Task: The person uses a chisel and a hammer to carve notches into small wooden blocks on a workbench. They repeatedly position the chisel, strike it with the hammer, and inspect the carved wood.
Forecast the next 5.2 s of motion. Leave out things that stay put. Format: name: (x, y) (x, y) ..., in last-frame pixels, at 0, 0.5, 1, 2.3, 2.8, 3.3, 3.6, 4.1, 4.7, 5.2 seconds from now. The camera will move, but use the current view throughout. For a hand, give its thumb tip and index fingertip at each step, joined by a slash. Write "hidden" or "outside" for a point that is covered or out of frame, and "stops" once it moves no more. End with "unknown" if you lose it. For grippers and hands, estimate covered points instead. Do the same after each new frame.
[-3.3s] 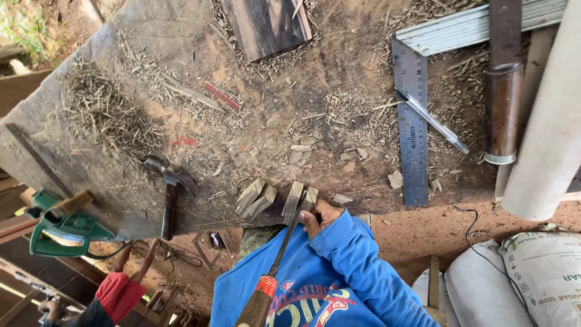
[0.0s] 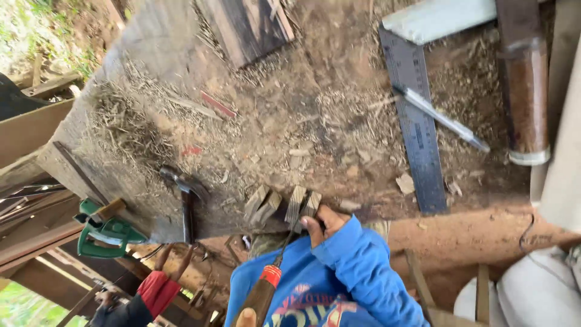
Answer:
wood-handled chisel with red band: hidden hidden (190, 269) (188, 249) (203, 252) (200, 290) (208, 277) (219, 268) (222, 271) (218, 266)
small notched wooden block: (302, 208) (304, 200) (291, 212) (304, 201) (309, 198) (308, 192) (307, 193) (306, 192) (304, 197) (303, 197)
right hand: (305, 217)/(305, 205) (307, 210)/(309, 207) (270, 227)/(313, 205) (299, 221)/(313, 182) (325, 211)/(312, 195) (336, 210)/(313, 179) (337, 209)/(311, 179) (337, 209)/(313, 179) (334, 208)/(309, 183) (336, 211)/(310, 184)

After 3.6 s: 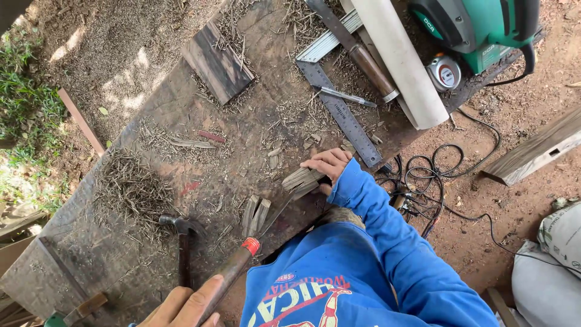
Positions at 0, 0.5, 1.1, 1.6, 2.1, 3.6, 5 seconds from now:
wood-handled chisel with red band: (251, 245) (258, 238) (260, 240) (255, 245) (255, 247) (216, 246) (210, 225)
small notched wooden block: (303, 181) (303, 180) (302, 184) (301, 182) (301, 184) (330, 187) (300, 252)
left hand: (216, 311)/(216, 271) (221, 314)/(229, 264) (224, 300)/(232, 270) (216, 307)/(224, 280) (221, 314)/(227, 281) (193, 300)/(191, 270) (287, 280)/(272, 236)
right hand: (326, 190)/(303, 165) (326, 190)/(304, 164) (324, 190)/(303, 169) (326, 190)/(303, 169) (323, 192)/(303, 170) (333, 205)/(336, 170) (317, 266)/(294, 241)

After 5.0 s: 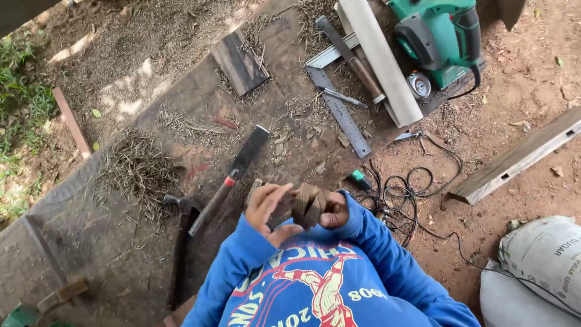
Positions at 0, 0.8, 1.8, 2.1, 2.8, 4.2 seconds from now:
small notched wooden block: (308, 205) (299, 198) (302, 205) (302, 205) (320, 163) (303, 142)
left hand: (297, 225)/(286, 186) (296, 205)/(291, 189) (297, 216)/(291, 192) (296, 215)/(292, 192) (264, 200)/(244, 183) (267, 211)/(237, 192)
right hand: (320, 220)/(300, 203) (319, 203)/(297, 189) (312, 217)/(300, 190) (312, 215)/(300, 191) (327, 169)/(325, 153) (305, 184)/(312, 169)

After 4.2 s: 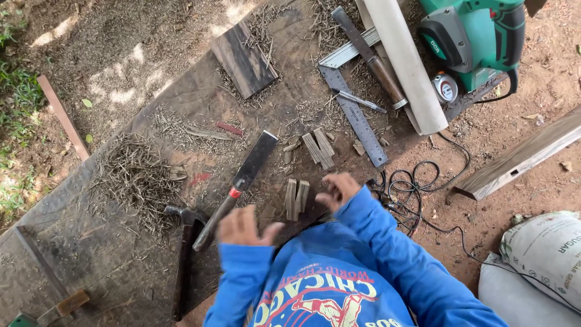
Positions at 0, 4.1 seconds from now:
wood-handled chisel with red band: (235, 193) (283, 228)
right hand: (320, 195)/(327, 179) (269, 213)/(287, 211)

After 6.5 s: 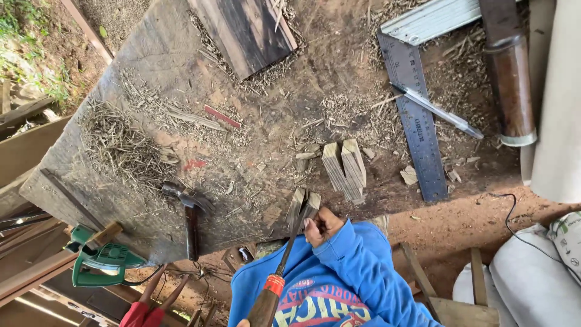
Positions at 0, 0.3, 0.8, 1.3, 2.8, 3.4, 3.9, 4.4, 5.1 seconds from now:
wood-handled chisel with red band: (274, 284) (274, 293) (274, 254) (280, 239) (212, 240) (207, 250) (208, 252) (213, 246) (200, 275)
small notched wooden block: (302, 210) (300, 214) (299, 209) (309, 200) (309, 287) (297, 312) (295, 310) (288, 280) (308, 208)
left hand: (271, 325)/(271, 308) (280, 303)/(276, 286) (293, 262)/(286, 245) (266, 307)/(250, 270) (222, 294)/(202, 254) (218, 300)/(199, 261) (220, 303)/(200, 262) (221, 298)/(204, 261) outside/(173, 306)
right hand: (306, 221)/(308, 224) (305, 227)/(311, 232) (296, 229)/(307, 226) (302, 219)/(307, 213) outside/(296, 299) outside/(274, 317) outside (286, 310)/(267, 311) (320, 235)/(297, 225)

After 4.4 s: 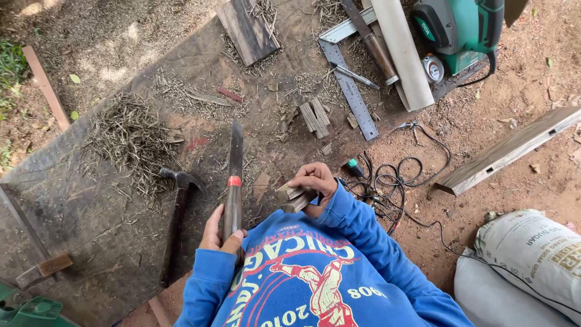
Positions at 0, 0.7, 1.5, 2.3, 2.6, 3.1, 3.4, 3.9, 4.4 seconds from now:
wood-handled chisel with red band: (235, 182) (230, 194) (254, 204) (252, 203) (258, 198) (268, 190) (276, 193) (272, 197) (250, 208)
small notched wooden block: (296, 196) (299, 164) (294, 169) stops
left hand: (238, 233)/(222, 205) (221, 255)/(205, 221) (219, 259)/(220, 218) (213, 258)/(218, 219) (221, 248)/(226, 209) (234, 232)/(241, 197) (254, 244)/(252, 202) (250, 246)/(249, 208) (212, 264)/(222, 222)
right hand: (301, 206)/(292, 187) (310, 176)/(297, 156) (301, 185)/(296, 158) stops

